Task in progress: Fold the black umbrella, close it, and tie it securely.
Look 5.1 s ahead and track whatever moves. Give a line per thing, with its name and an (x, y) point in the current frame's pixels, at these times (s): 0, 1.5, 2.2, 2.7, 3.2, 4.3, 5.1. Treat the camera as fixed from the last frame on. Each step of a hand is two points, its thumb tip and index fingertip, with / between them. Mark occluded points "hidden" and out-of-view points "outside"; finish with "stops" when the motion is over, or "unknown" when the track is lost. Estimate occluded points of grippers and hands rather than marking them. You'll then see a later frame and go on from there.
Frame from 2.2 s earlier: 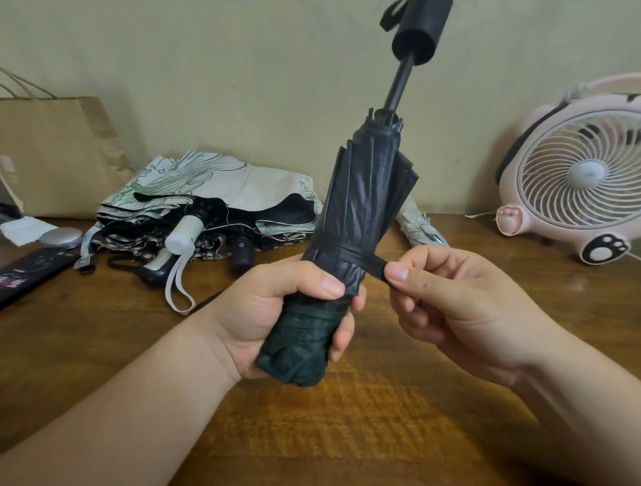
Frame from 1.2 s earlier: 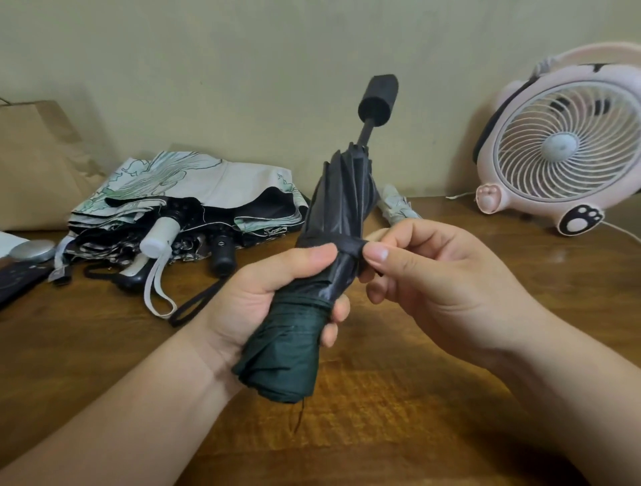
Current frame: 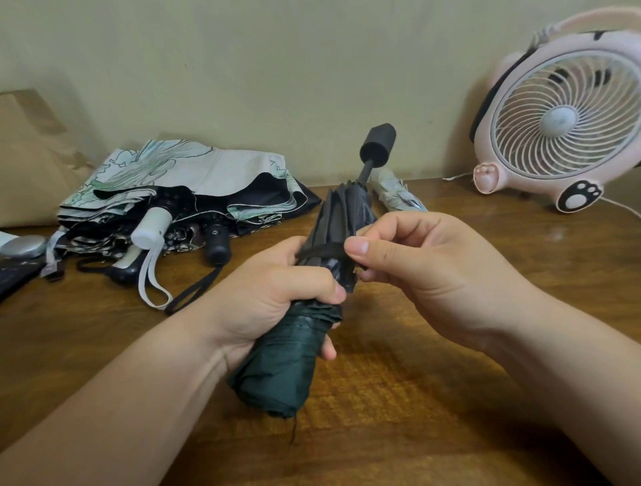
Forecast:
black and dark green umbrella: (322, 271) (320, 266) (330, 253) (336, 278) (345, 297) (339, 278) (327, 292)
left hand: (346, 301)/(356, 259) (325, 311)/(360, 258) (354, 301)/(376, 255) (364, 276)/(369, 316) (347, 240)/(388, 309) (367, 336)/(368, 267) (334, 309)/(363, 293)
right hand: (345, 251)/(360, 259) (342, 275)/(346, 291) (343, 293)/(378, 283) (389, 198)/(384, 211) (395, 200)/(389, 212) (360, 277)/(359, 281) (350, 277)/(344, 278)

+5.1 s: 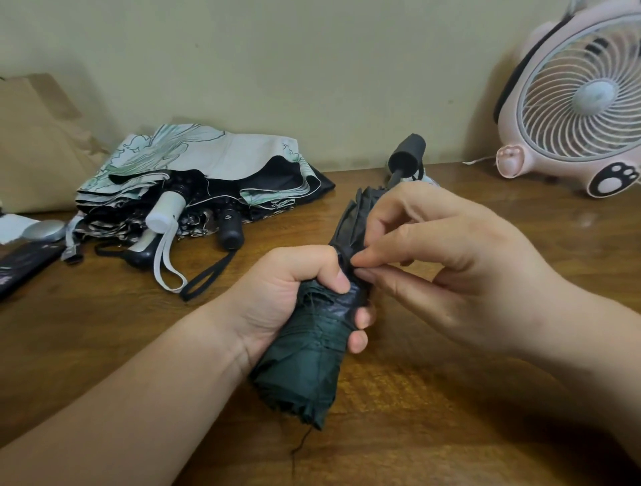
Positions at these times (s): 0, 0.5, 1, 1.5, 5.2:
black and dark green umbrella: (343, 276) (334, 280) (336, 247) (358, 270) (381, 287)
left hand: (351, 292)/(381, 277) (344, 283)/(376, 280) (348, 248)/(378, 269) (372, 266)/(403, 292) unknown
right hand: (367, 260)/(360, 261) (365, 269)/(357, 274) (387, 260)/(345, 239) (412, 182)/(391, 211) (382, 237)/(405, 254)

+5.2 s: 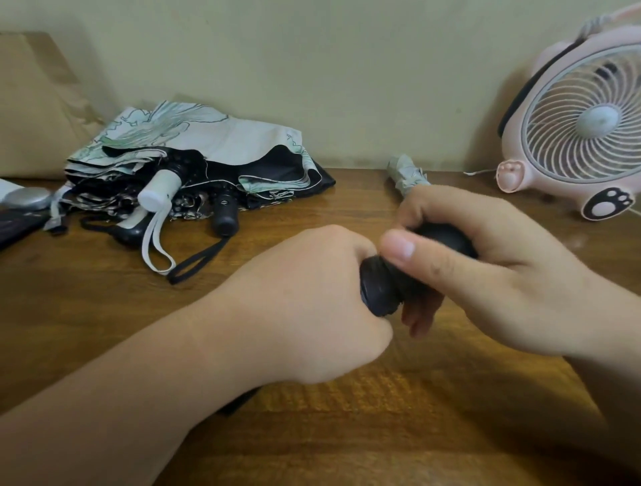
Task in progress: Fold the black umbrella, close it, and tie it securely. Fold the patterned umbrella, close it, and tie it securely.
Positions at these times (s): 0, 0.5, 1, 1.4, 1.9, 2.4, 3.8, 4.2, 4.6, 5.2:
black and dark green umbrella: (379, 286) (250, 262) (133, 241) outside hidden hidden (392, 168) (334, 132) (229, 114) (229, 114)
white and green patterned umbrella: (190, 148) (190, 148) (190, 148) (190, 148) (190, 148) (190, 148) (190, 148) (190, 148) (190, 148) (205, 135)
plain black umbrella with black handle: (224, 205) (224, 205) (224, 205) (224, 205) (224, 205) (224, 205) (224, 205) (224, 205) (224, 205) (269, 175)

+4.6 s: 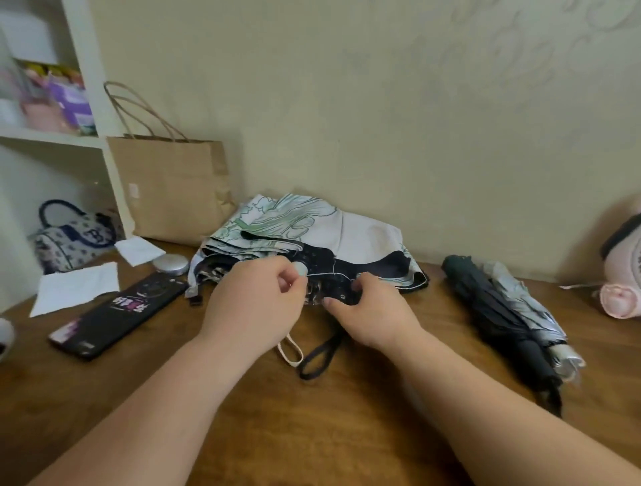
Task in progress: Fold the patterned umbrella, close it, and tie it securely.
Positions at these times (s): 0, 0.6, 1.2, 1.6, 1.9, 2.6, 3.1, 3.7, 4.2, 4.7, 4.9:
white and green patterned umbrella: (311, 240) (332, 233) (324, 245) (290, 206) (323, 231) (454, 257) (450, 291) (437, 324) (439, 328) (460, 312) (438, 320)
plain black umbrella with black handle: (346, 299) (392, 281) (373, 299) (311, 251) stops
left hand: (303, 274)/(299, 287) (302, 275)/(294, 291) (335, 265)/(342, 288) (316, 244)/(317, 269) (391, 327)/(372, 280) (382, 294)/(387, 308) (375, 289)/(352, 263) (395, 340)/(385, 274) (419, 359)/(400, 263) (427, 319)/(445, 298) (399, 325)/(434, 307)
right hand: (323, 294)/(350, 289) (381, 269)/(381, 272) (359, 294)/(372, 302) (384, 251)/(380, 270) (361, 294)/(358, 307) (480, 296)/(478, 323) (523, 351)/(532, 391) (507, 389)/(515, 404) (511, 358)/(523, 370) (520, 349)/(535, 355) (518, 360)/(527, 349)

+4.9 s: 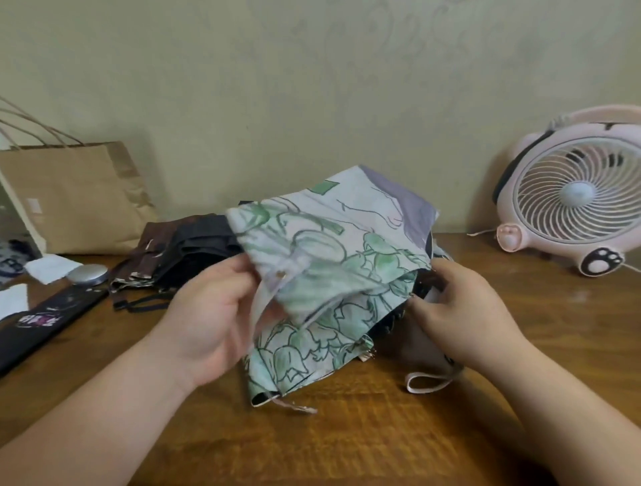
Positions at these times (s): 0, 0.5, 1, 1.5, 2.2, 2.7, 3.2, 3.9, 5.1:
white and green patterned umbrella: (340, 276) (319, 283) (321, 295) (310, 307) (289, 310) (326, 230) (373, 194) (343, 308) (345, 363)
left hand: (282, 279)/(309, 257) (290, 261)/(316, 261) (266, 259)/(277, 256) (182, 237)/(184, 230) (237, 273)/(242, 270) (265, 231)/(269, 192) (274, 185)/(274, 178) (259, 292)/(284, 288) (280, 435)/(281, 361)
right hand: (397, 293)/(409, 284) (372, 318)/(374, 250) (371, 331)/(382, 343) (358, 328)/(376, 333) (341, 343)/(364, 339) (408, 235)/(399, 234) (476, 215)/(450, 200) (420, 358)/(404, 321) (422, 307)/(420, 307)

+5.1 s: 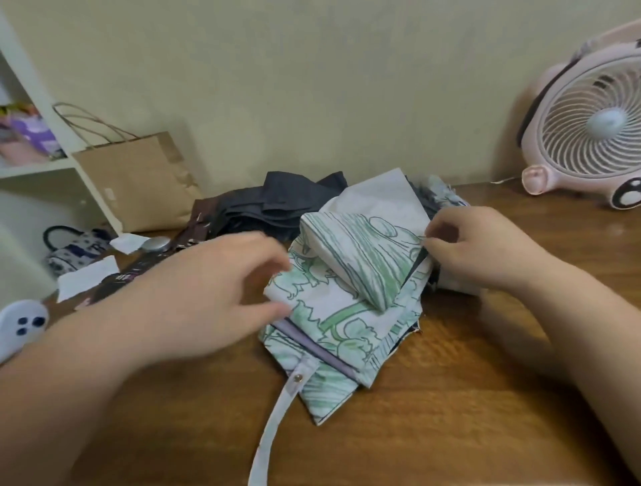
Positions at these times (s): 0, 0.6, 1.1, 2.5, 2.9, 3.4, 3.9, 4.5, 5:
white and green patterned umbrella: (356, 281) (397, 256) (390, 268) (381, 286) (377, 297) (386, 296) (369, 237) (373, 232) (371, 263)
left hand: (302, 313)/(301, 271) (323, 275)/(313, 256) (305, 264)/(315, 258) (300, 279)/(308, 289) (332, 309)/(306, 274) (323, 361)/(358, 334) (327, 226)/(336, 220) (346, 241)/(338, 230) (365, 264)/(352, 259)
right hand: (426, 240)/(425, 240) (436, 227)/(440, 212) (424, 278)/(433, 266) (460, 319)/(421, 205) (367, 281)/(351, 257) (437, 238)/(413, 220) (425, 265)/(416, 190) (401, 230)/(427, 198) (393, 244)/(402, 242)

